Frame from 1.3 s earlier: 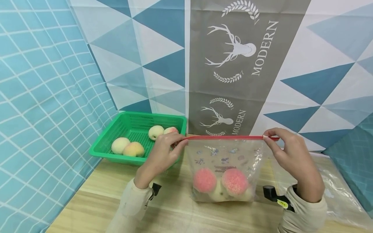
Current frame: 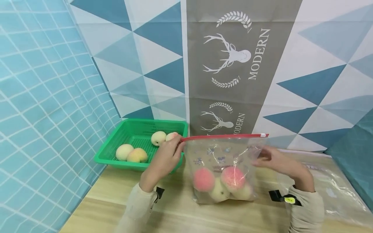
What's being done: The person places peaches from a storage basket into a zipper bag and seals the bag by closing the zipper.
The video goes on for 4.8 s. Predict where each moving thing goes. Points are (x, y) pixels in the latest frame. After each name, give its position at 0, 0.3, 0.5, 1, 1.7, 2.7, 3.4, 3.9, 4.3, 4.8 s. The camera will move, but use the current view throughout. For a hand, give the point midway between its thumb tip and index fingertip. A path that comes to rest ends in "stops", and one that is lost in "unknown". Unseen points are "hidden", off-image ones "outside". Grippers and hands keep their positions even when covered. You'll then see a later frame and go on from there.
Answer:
red-zipper clear bag of peaches: (223, 170) (223, 174) (223, 179) (228, 185) (232, 147) (222, 139) stops
pink-zipper clear bag: (331, 191) (331, 191) (331, 191) (331, 191) (331, 191) (331, 191) (319, 208) (325, 216) (318, 213) (298, 205)
left hand: (181, 144) (187, 165) (194, 187) (194, 182) (203, 144) (199, 184) (209, 200) (226, 199) (206, 173) (219, 166)

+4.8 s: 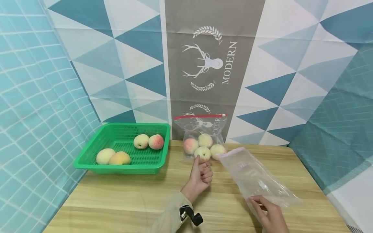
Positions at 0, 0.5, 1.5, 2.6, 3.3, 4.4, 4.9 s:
pink-zipper clear bag: (255, 180) (248, 187) (227, 193) (199, 176) (192, 179) (203, 184) (207, 182)
left hand: (200, 161) (207, 169) (204, 188) (183, 187) (184, 190) (140, 164) (120, 153)
right hand: (248, 203) (244, 211) (207, 181) (206, 177) (203, 180) (209, 167) (212, 168)

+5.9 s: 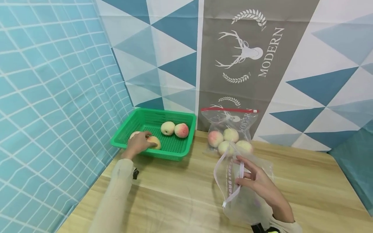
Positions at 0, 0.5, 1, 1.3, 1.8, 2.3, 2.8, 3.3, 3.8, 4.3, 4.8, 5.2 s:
pink-zipper clear bag: (243, 185) (249, 186) (252, 188) (252, 188) (251, 186) (252, 186) (252, 186) (249, 184) (249, 188) (247, 187) (252, 186) (261, 185)
yellow-orange peach: (153, 143) (155, 141) (150, 135) (156, 132) (168, 129) (174, 134) (186, 137) (202, 142) (224, 162) (223, 174) (223, 175) (229, 182)
left hand: (150, 140) (150, 139) (146, 133) (152, 130) (163, 128) (171, 134) (183, 139) (199, 143) (224, 163) (226, 176) (228, 180) (232, 186)
right hand: (234, 168) (240, 169) (242, 170) (242, 171) (239, 170) (239, 169) (239, 170) (238, 170) (236, 171) (240, 170) stops

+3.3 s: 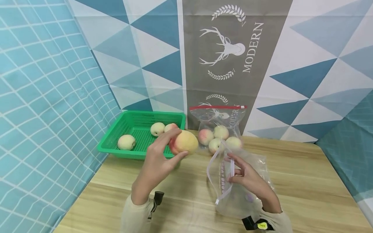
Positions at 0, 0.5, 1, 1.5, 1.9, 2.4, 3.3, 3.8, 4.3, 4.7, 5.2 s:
pink-zipper clear bag: (237, 181) (236, 185) (235, 184) (238, 184) (247, 182) (250, 180) (251, 173) (248, 172) (250, 169) (254, 162) (256, 167)
yellow-orange peach: (184, 143) (209, 162) (210, 173) (211, 174) (217, 180) (220, 179) (231, 173) (240, 175) (250, 176) (251, 171) (249, 177)
left hand: (182, 144) (209, 162) (214, 175) (216, 179) (220, 184) (222, 185) (219, 178) (218, 181) (221, 179) (231, 176) (234, 181)
right hand: (226, 167) (224, 170) (228, 169) (230, 168) (229, 168) (231, 168) (245, 159) (250, 158) (259, 153) (271, 152) (273, 154)

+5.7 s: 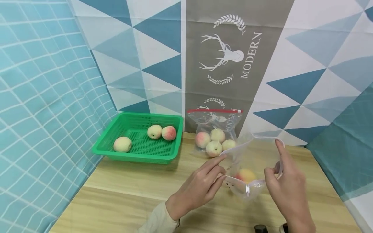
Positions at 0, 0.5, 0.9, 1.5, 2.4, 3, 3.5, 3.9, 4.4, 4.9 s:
pink-zipper clear bag: (251, 166) (235, 173) (229, 172) (228, 172) (229, 172) (233, 171) (234, 170) (236, 171) (233, 172) (231, 173)
yellow-orange peach: (245, 177) (241, 181) (237, 181) (236, 180) (237, 181) (239, 180) stops
pale peach with pink blush: (122, 145) (122, 145) (122, 145) (122, 145) (122, 145) (122, 145) (127, 145) (129, 145) (130, 141) (126, 132)
left hand: (223, 178) (208, 170) (192, 160) (157, 138) (132, 136) (122, 136) (123, 141) (126, 142) (126, 138) (121, 130)
right hand: (273, 156) (254, 156) (246, 156) (245, 156) (246, 156) (249, 155) (252, 156) (252, 155) (249, 156) (243, 157)

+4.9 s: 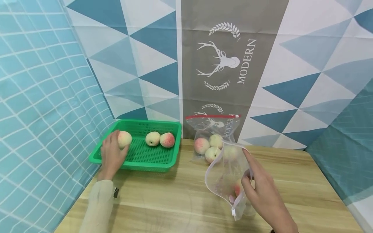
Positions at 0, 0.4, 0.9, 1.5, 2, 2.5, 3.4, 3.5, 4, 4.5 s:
pink-zipper clear bag: (231, 179) (229, 179) (229, 181) (227, 181) (223, 182) (222, 188) (225, 194) stops
pale peach with pink blush: (123, 140) (122, 139) (131, 140) (148, 144) (174, 156) (202, 173) (215, 183) (214, 185) (213, 187) (211, 193)
left hand: (119, 138) (117, 138) (127, 138) (144, 145) (171, 159) (202, 176) (214, 188) (213, 188) (211, 185) (209, 193)
right hand: (243, 163) (241, 163) (240, 164) (238, 165) (231, 166) (224, 168) (224, 170) (219, 174) (224, 174) (226, 174)

